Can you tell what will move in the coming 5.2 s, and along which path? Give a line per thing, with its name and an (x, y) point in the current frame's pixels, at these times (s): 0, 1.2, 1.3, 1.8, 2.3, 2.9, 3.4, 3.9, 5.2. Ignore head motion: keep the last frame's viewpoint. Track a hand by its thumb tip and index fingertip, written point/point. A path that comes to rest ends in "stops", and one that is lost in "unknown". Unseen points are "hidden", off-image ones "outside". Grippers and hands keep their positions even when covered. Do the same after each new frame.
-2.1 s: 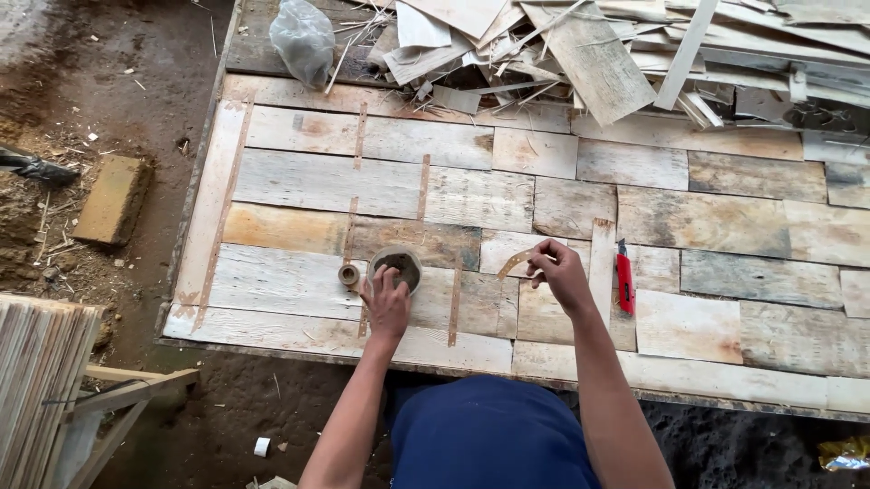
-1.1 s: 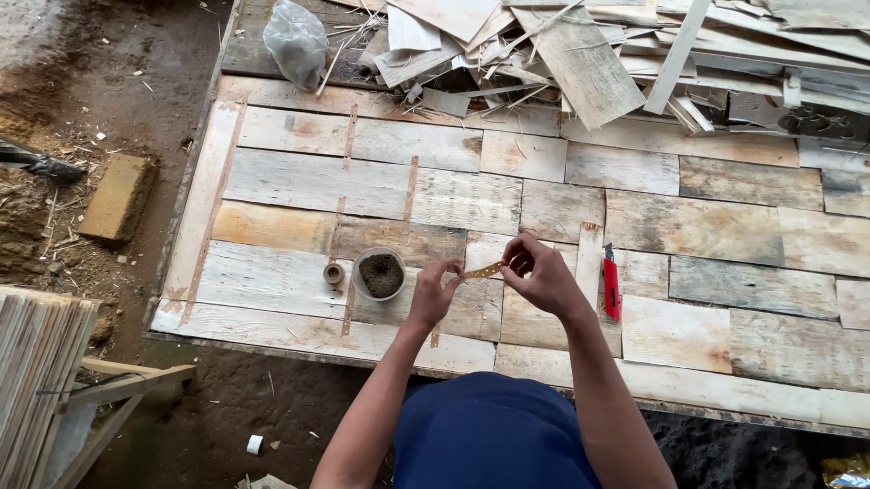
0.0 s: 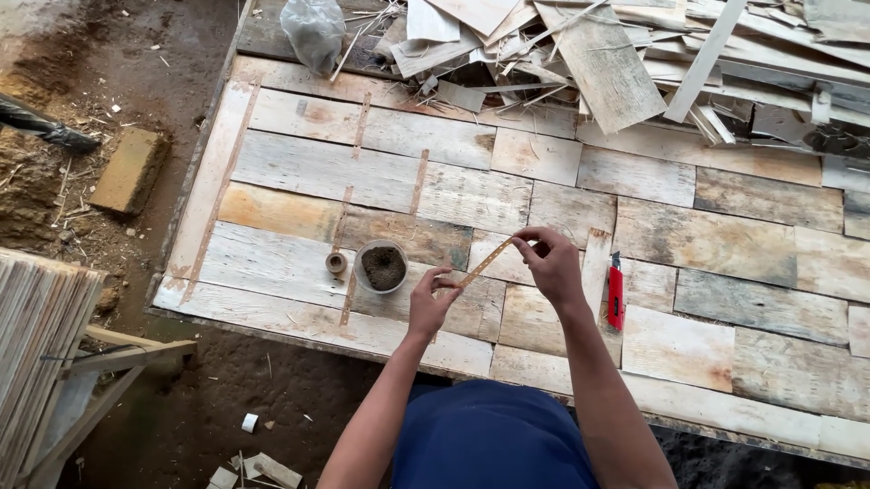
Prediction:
strip of brown perforated tape: (484, 262) (471, 247) (471, 246) (471, 247) (470, 249) (470, 251) (470, 250) (469, 244) (466, 242)
left hand: (463, 292)/(452, 271) (467, 289)/(454, 289) (466, 288)/(453, 288) (466, 286)/(455, 286) (467, 286)/(456, 286) (467, 286)/(457, 286) (467, 286)/(457, 287) (457, 283)/(452, 291) (444, 246)/(459, 231)
right hand: (515, 241)/(516, 237) (479, 218)/(478, 208) (478, 218)/(477, 208) (477, 219)/(477, 210) (477, 219)/(478, 210) (477, 221)/(481, 213) (473, 214)/(485, 218) (482, 223)/(486, 231) (481, 218)/(488, 228)

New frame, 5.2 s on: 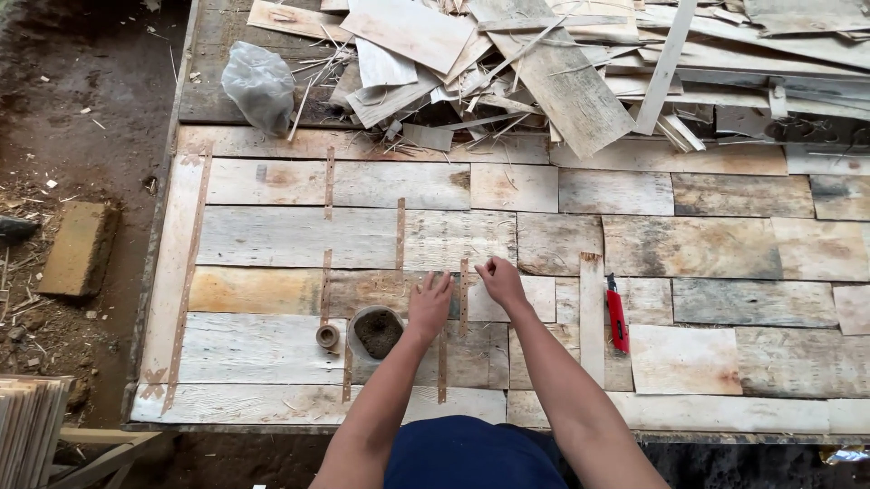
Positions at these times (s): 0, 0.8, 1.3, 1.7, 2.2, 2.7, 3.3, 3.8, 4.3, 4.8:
right hand: (475, 267)/(483, 275) (460, 260)/(479, 259) (462, 269)/(481, 267) (459, 273)/(481, 269) (462, 272)/(479, 276) (459, 281)/(478, 283) (462, 282)/(480, 287) (459, 281)/(479, 292) (461, 307)/(481, 295) (462, 320)/(482, 302)

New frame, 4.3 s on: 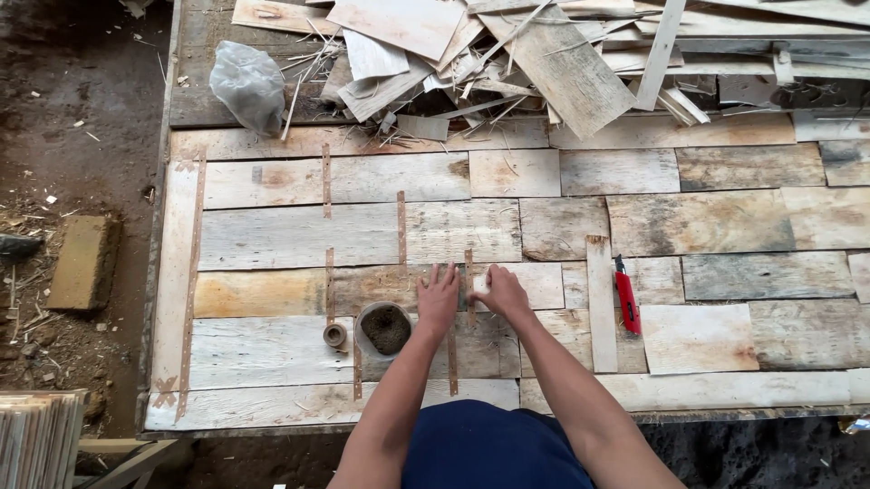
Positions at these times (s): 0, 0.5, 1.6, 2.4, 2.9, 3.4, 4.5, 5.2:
left hand: (448, 296)/(457, 273) (449, 296)/(458, 273) (472, 320)/(457, 278) (466, 314)/(457, 279) (461, 310)/(459, 277) (476, 318)/(458, 280) (464, 321)/(464, 285) (477, 326)/(475, 294)
right hand: (467, 299)/(487, 286) (469, 312)/(488, 293) (493, 339)/(475, 309) (465, 305)/(470, 274) (466, 300)/(469, 265) (457, 283)/(466, 256) (472, 331)/(468, 312) (483, 308)/(467, 282)

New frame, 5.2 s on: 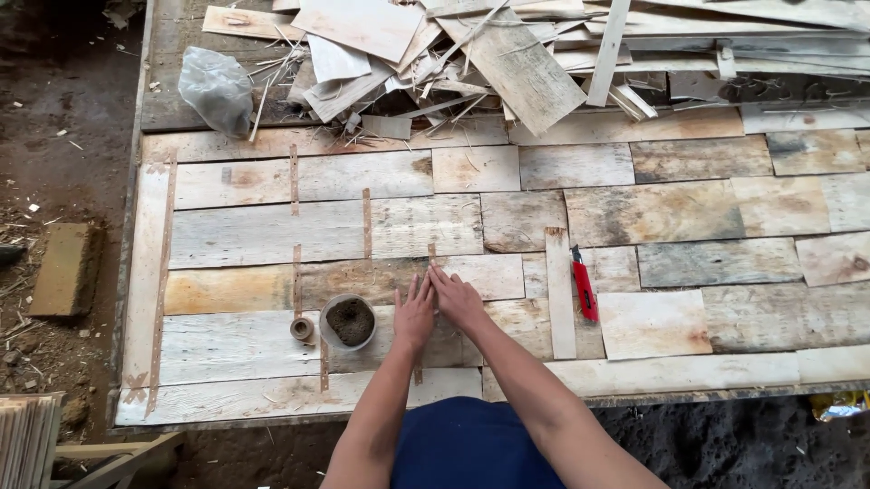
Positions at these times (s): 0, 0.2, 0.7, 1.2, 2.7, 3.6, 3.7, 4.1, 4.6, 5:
small roll of brown tape: (302, 329) (302, 329) (302, 329) (302, 329) (302, 329) (302, 329) (302, 329) (300, 329) (297, 328) (298, 305)
plastic cup with dark sponge: (348, 323) (348, 323) (348, 323) (348, 323) (348, 323) (348, 323) (348, 323) (348, 323) (352, 319) (372, 322)
left hand: (439, 313)/(436, 282) (439, 313)/(436, 282) (439, 310)/(438, 280) (433, 305)/(439, 282) (438, 319)/(437, 311) (347, 357)/(341, 385) (323, 354)/(323, 377) (298, 343)/(302, 340) (309, 340)/(289, 319) (303, 317)/(293, 297)
right hand: (443, 295)/(428, 270) (438, 289)/(425, 265) (444, 276)/(426, 263) (442, 277)/(426, 259) (458, 293)/(437, 267) (405, 301)/(412, 318) (403, 301)/(406, 317) (375, 332)/(378, 337) (352, 333)/(361, 344) (370, 325)/(379, 336)

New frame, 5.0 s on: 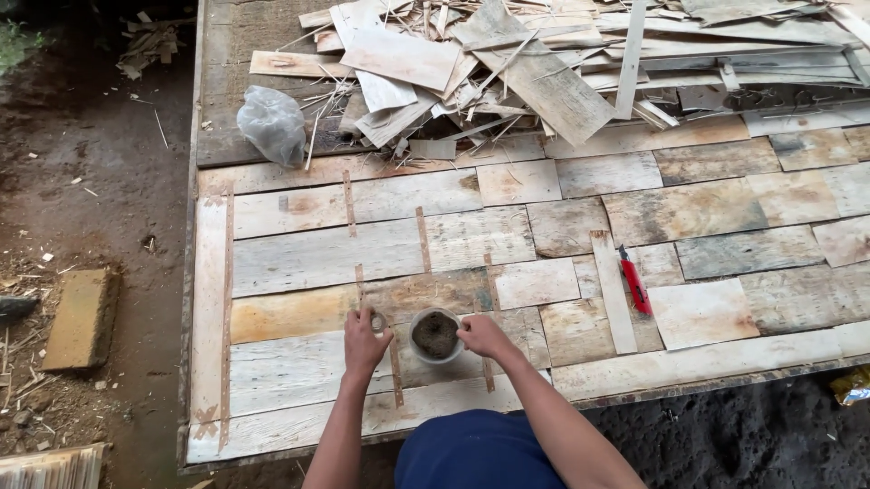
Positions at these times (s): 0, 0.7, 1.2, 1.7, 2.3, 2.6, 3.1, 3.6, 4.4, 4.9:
small roll of brown tape: (375, 322) (401, 256) stops
thin wood splinter: (514, 177) (514, 177) (514, 177) (514, 177) hidden hidden hidden hidden (516, 158) (521, 118)
left hand: (386, 332)/(374, 313) (410, 261)/(397, 239) stops
right hand: (457, 332)/(466, 342) (477, 209)/(473, 211) (416, 156)/(405, 151) (447, 159)/(446, 144) (487, 154)/(488, 140) (488, 156)/(484, 144) (484, 151)/(488, 136) (502, 156)/(502, 137) (515, 162)/(515, 163) (504, 118)/(507, 118)

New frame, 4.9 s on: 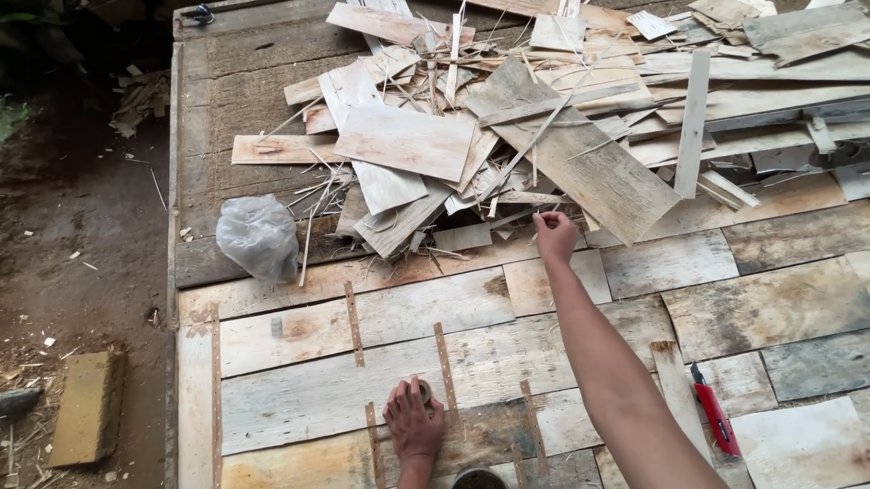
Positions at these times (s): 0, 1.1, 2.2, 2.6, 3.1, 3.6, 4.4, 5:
small roll of brown tape: (421, 393) (419, 393) outside outside outside outside outside outside
left hand: (434, 402)/(415, 376) (433, 397)/(413, 379) outside outside outside outside outside outside
right hand: (535, 218)/(538, 217) (552, 382)/(550, 374) outside outside outside outside outside (623, 478)/(627, 462)

